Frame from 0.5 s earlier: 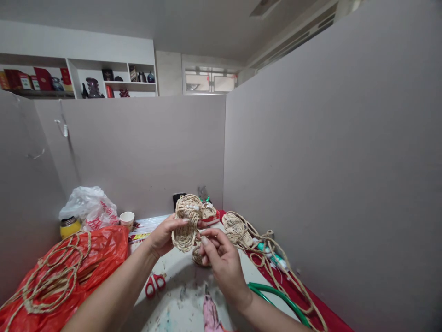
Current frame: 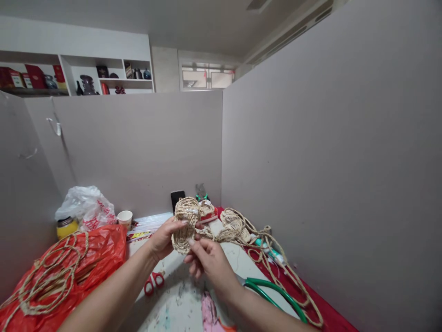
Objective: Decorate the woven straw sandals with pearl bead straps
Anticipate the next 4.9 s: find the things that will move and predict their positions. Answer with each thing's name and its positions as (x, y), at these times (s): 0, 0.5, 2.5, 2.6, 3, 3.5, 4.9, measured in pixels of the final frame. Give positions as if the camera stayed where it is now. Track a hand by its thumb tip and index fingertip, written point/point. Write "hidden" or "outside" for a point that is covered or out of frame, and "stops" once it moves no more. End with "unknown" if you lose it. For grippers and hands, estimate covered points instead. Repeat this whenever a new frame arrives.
woven straw sandal with pearl straps: (186, 225) (185, 232) hidden (215, 202) (222, 209) (217, 204) hidden
woven straw sandal: (206, 233) (206, 233) (206, 233) (206, 233) (206, 233) (206, 233) (204, 215)
left hand: (189, 222)/(199, 220) (188, 235)/(196, 230) (160, 262)/(159, 261) (159, 258)/(160, 260) (157, 254)/(162, 261) (158, 258)/(161, 262) (161, 258)/(162, 258)
right hand: (189, 236)/(190, 254) (183, 245)/(186, 255) unknown

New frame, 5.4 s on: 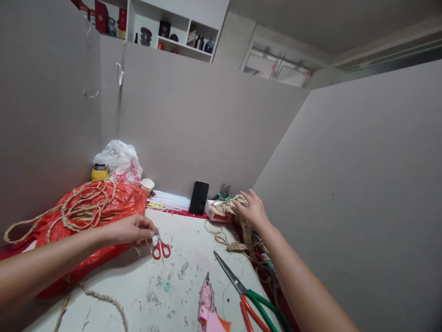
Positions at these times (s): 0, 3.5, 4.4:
long braided straw rope: (82, 208) (81, 211) (62, 217)
left hand: (158, 237)/(157, 239) (84, 151)/(88, 147) (163, 265)/(159, 262)

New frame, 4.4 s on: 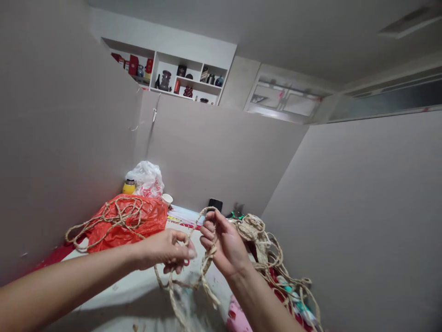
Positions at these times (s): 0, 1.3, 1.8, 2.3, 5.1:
long braided straw rope: (117, 217) (124, 216) (134, 210) (159, 215) (127, 222)
left hand: (199, 253)/(193, 254) (191, 235)/(180, 244) (174, 212)/(174, 219) (158, 192)/(158, 189) (192, 320)/(194, 318)
right hand: (215, 210)/(211, 217) (195, 247)/(191, 230) (257, 235)/(252, 235) (287, 253)/(285, 256) unknown

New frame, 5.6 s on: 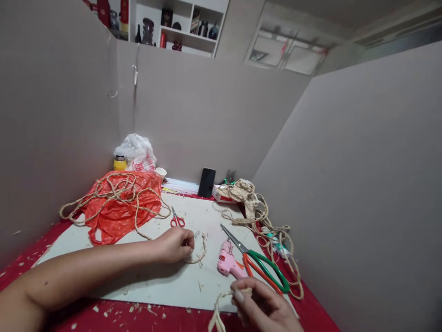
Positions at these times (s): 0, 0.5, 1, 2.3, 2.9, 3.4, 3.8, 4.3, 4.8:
long braided straw rope: (121, 194) (120, 198) (130, 226) (135, 189) (129, 189) stops
short frayed straw piece: (221, 306) outside hidden hidden hidden hidden hidden hidden hidden
left hand: (189, 252)/(191, 254) (207, 239)/(205, 234) (159, 206)/(165, 205) (198, 221)/(196, 225) (192, 218)/(189, 229) (189, 239)/(198, 237) (196, 232)/(194, 234) (198, 235)/(196, 236) (198, 237)/(195, 237)
right hand: (236, 288)/(234, 290) (213, 316)/(212, 316) outside (196, 223)/(188, 231) (188, 229)/(192, 236) (196, 232)/(197, 242) (201, 228)/(201, 235) (196, 233)/(199, 231) (197, 239)/(199, 236)

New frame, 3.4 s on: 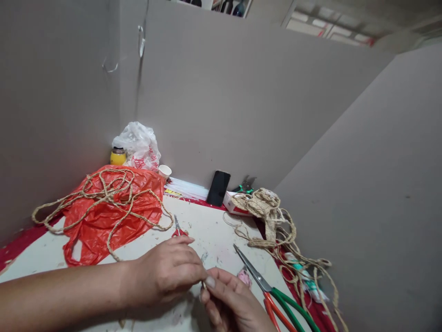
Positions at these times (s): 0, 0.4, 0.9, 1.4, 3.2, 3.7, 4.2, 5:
left hand: (194, 283)/(208, 282) (206, 275)/(203, 273) (210, 281)/(204, 277) (211, 289)/(205, 282) (203, 305)/(199, 293) (205, 301)/(198, 290) (207, 299)/(199, 290) (210, 294)/(202, 290)
right hand: (207, 274)/(206, 285) (216, 272)/(212, 274) (207, 279)/(209, 267) (207, 286)/(208, 274) (206, 297)/(205, 300) (206, 295)/(203, 297) (204, 290)/(207, 302) (207, 284)/(207, 291)

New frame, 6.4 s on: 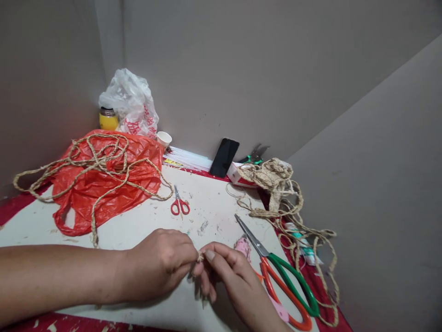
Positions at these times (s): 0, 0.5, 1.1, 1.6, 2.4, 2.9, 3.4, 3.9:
long braided straw rope: (105, 161) (103, 162) (100, 161) (91, 165) (93, 163) (83, 164) (91, 164) (77, 161)
left hand: (191, 262)/(191, 275) (193, 264)/(196, 267) (193, 262)/(192, 265) (194, 262)/(190, 258) (194, 290)/(182, 277) (183, 298)/(174, 284) (188, 290)/(183, 279) (183, 198)/(171, 208)
right hand: (200, 247)/(198, 272) (200, 255)/(201, 274) (206, 270)/(201, 277) (209, 273)/(208, 254) (195, 292)/(195, 298) unknown

